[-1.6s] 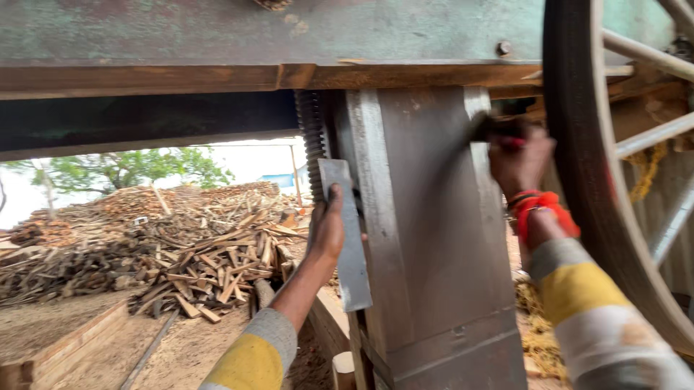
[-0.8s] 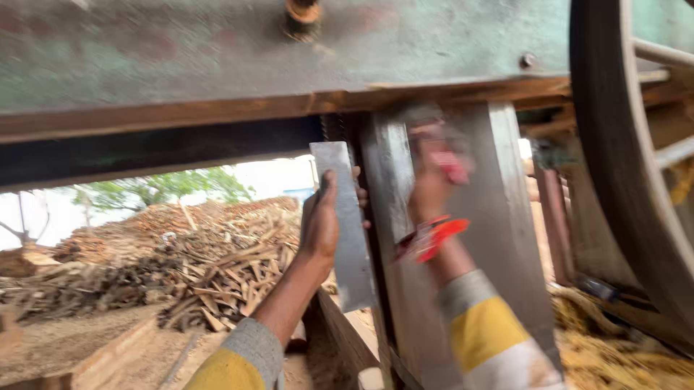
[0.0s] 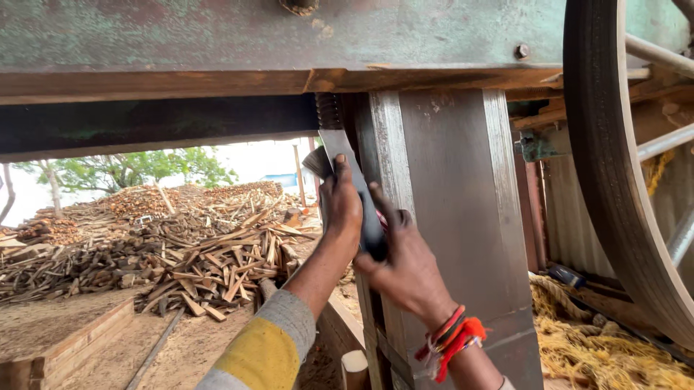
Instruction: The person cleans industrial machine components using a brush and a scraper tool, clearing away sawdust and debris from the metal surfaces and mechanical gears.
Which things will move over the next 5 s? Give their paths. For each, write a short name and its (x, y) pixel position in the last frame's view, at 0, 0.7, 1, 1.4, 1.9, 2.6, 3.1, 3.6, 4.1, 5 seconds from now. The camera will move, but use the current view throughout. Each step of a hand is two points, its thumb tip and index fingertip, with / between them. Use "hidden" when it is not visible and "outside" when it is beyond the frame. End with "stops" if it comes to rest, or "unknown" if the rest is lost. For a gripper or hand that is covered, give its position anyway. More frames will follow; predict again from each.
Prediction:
red-handled paintbrush: (343, 195) (311, 159) (322, 145) (309, 86) (317, 82) (334, 82) (342, 87) (351, 90) (350, 85) (361, 89)
flat steel scraper blade: (356, 196) (390, 142) (371, 126) (344, 131) (377, 132) (397, 132) (404, 131) (483, 118) (478, 120) (497, 120)
left hand: (339, 156)/(353, 175) (328, 157)/(318, 95) (317, 137)/(321, 80) (337, 82)/(316, 68) (343, 79)/(322, 61) (361, 77)/(339, 60) (373, 81)/(351, 52) (377, 83)/(358, 66) (378, 85)/(365, 71) (389, 88)/(378, 66)
right hand: (358, 255)/(381, 188) (400, 143)/(378, 163) (378, 130)/(352, 131) (359, 131)/(354, 123) (406, 119)/(374, 138) (420, 123)/(395, 131) (445, 112)/(412, 136) (507, 103)/(469, 130) (514, 110)/(476, 126) (521, 107)/(491, 121)

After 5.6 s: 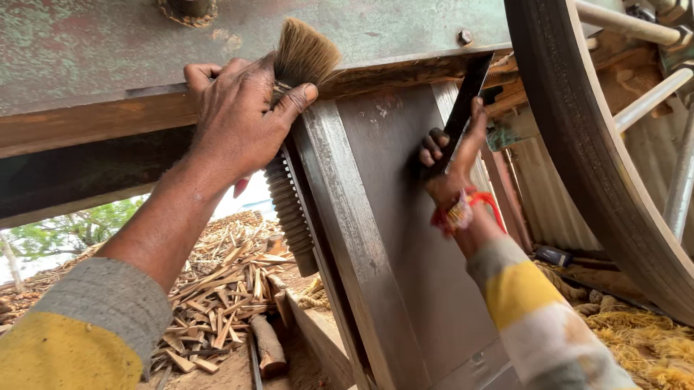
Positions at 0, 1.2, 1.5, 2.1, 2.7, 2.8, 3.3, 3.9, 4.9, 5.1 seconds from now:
flat steel scraper blade: (459, 116) (412, 124) (459, 111) (430, 116) (473, 101) (454, 113) (473, 107) (471, 107) (484, 107) (496, 112)
right hand: (489, 103)/(462, 106) (446, 102)/(412, 126) (482, 92)/(450, 115) (463, 95)/(431, 125) (492, 87)/(456, 110) (492, 97)/(457, 126) (502, 94)/(469, 98) (499, 96)/(475, 97) (495, 82)/(482, 110) (512, 94)/(507, 117)

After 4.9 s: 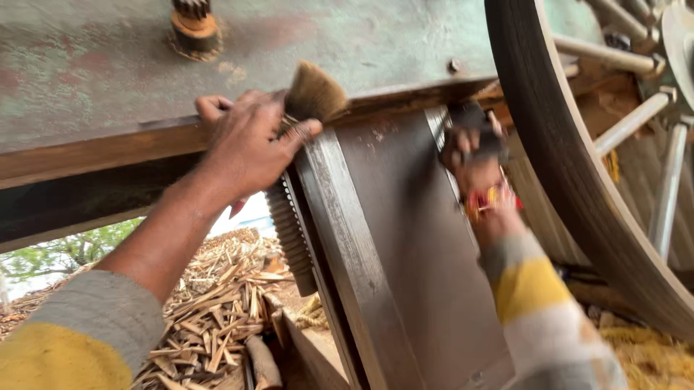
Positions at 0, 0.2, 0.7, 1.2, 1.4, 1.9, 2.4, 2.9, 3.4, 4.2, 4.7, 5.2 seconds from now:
red-handled paintbrush: (284, 129) (288, 132) (282, 127) (198, 144) (204, 140) (194, 136) (203, 146) (200, 139) (205, 141) (200, 143) (207, 141) (206, 141)
flat steel scraper blade: (475, 131) (487, 135) (338, 178) (333, 181) (398, 153) (342, 170) (341, 181) (357, 175) (419, 140) (378, 171) (431, 141) (440, 140)
left hand: (318, 127)/(301, 109) (320, 131)/(304, 109) (311, 127)/(291, 122) (238, 140)/(227, 147) (235, 139)/(219, 139) (234, 137)/(230, 122) (241, 146)/(231, 144) (241, 138)/(234, 141) (242, 142)/(236, 134) (240, 141)/(229, 142) (236, 142)/(229, 134) (246, 147)/(240, 128)
right hand: (484, 108)/(473, 133) (501, 119)/(497, 140) (375, 163)/(342, 188) (372, 159)/(337, 194) (390, 156)/(354, 158) (362, 157)/(330, 170) (383, 149)/(346, 167) (376, 154)/(345, 171) (383, 149)/(352, 178) (420, 144)/(384, 157) (456, 118)/(428, 148) (467, 119)/(444, 151)

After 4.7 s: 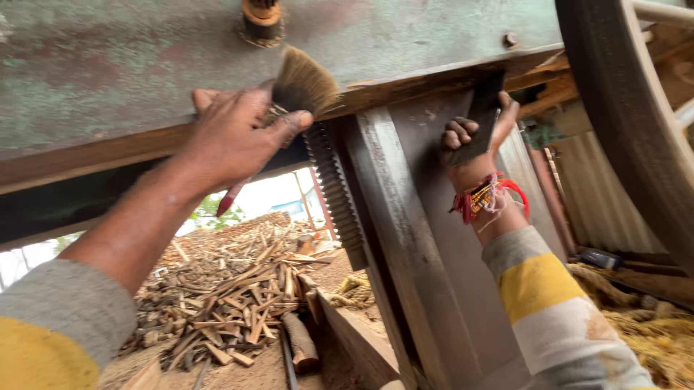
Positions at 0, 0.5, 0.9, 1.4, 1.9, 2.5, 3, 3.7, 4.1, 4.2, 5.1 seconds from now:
red-handled paintbrush: (270, 121) (269, 121) (232, 115) (200, 131) (190, 136) (187, 144) (179, 145) (106, 152) (116, 149) (135, 160) (326, 257)
flat steel scraper blade: (478, 119) (488, 118) (302, 186) (334, 158) (402, 148) (436, 131) (425, 159) (334, 207) (361, 120) (359, 114) (386, 319)
left hand: (298, 121)/(288, 115) (308, 127)/(298, 109) (262, 111)/(248, 127) (226, 125)/(217, 123) (225, 127)/(217, 129) (225, 138)/(215, 123) (216, 134)/(207, 131) (154, 139)/(145, 121) (148, 143)/(143, 136) (172, 149)/(157, 145) (298, 218)/(330, 220)
right hand: (506, 95)/(476, 126) (518, 96)/(492, 129) (332, 160)/(300, 186) (318, 155)/(290, 163) (369, 153)/(389, 122) (418, 124)/(438, 84) (421, 148)/(415, 131) (342, 196)/(337, 206) (378, 133)/(389, 127) (369, 127)/(381, 120) (362, 311)/(328, 273)

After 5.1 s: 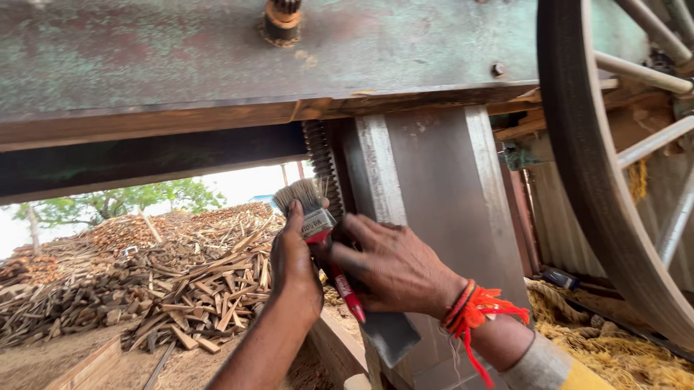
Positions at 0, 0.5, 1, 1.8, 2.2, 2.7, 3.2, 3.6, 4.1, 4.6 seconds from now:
red-handled paintbrush: (322, 241) (499, 172) (492, 124) (479, 131) (410, 140) (435, 136) (336, 159) (347, 141) (323, 138) (314, 150)
flat steel scraper blade: (369, 298) (404, 295) (417, 287) (419, 288) (415, 304) (251, 195) (174, 188) (169, 184) (174, 188) (172, 191)
left hand: (301, 204)/(328, 209) (413, 243)/(424, 232) (428, 258)/(431, 246) (428, 258)/(433, 247) (413, 263)/(421, 245) (257, 154)/(249, 131) (191, 119)/(176, 106) (187, 116)/(169, 102) (188, 114)/(169, 94) (191, 118)/(167, 91)
right hand: (349, 289)/(324, 252) (525, 179)/(506, 168) (519, 146)/(502, 135) (513, 142)/(496, 131) (439, 147)/(421, 145) (446, 151)/(431, 142) (350, 171)/(334, 168) (357, 166)/(335, 148) (341, 162)/(318, 151) (339, 161)/(321, 160)

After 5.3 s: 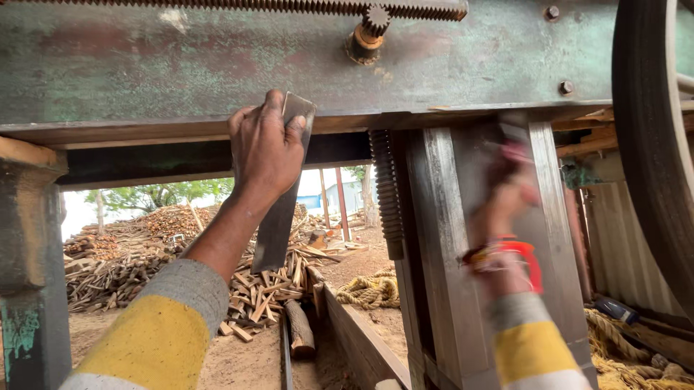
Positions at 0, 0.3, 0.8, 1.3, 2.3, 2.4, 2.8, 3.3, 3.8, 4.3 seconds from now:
red-handled paintbrush: (513, 151) (399, 109) (363, 68) (412, 52) (375, 55) (381, 50) (459, 53) (406, 63) (457, 35) (364, 32)
flat steel scraper blade: (283, 182) (268, 186) (297, 150) (324, 149) (321, 152) (319, 151) (318, 149) (317, 151) (318, 145) (318, 143)
left hand: (300, 120)/(286, 101) (292, 127)/(278, 112) (309, 85)/(296, 76) (318, 81)/(292, 68) (316, 83)/(292, 69) (317, 86)/(290, 66) (315, 88)/(288, 65) (316, 79)/(292, 69) (316, 74)/(291, 67) (309, 74)/(292, 71)
right hand: (503, 158)/(494, 147) (417, 119)/(404, 122) (384, 78)/(372, 57) (417, 53)/(410, 40) (356, 58)/(365, 63) (366, 53)/(383, 53) (437, 56)/(435, 53) (421, 44)/(407, 52) (443, 21)/(428, 27) (350, 46)/(364, 43)

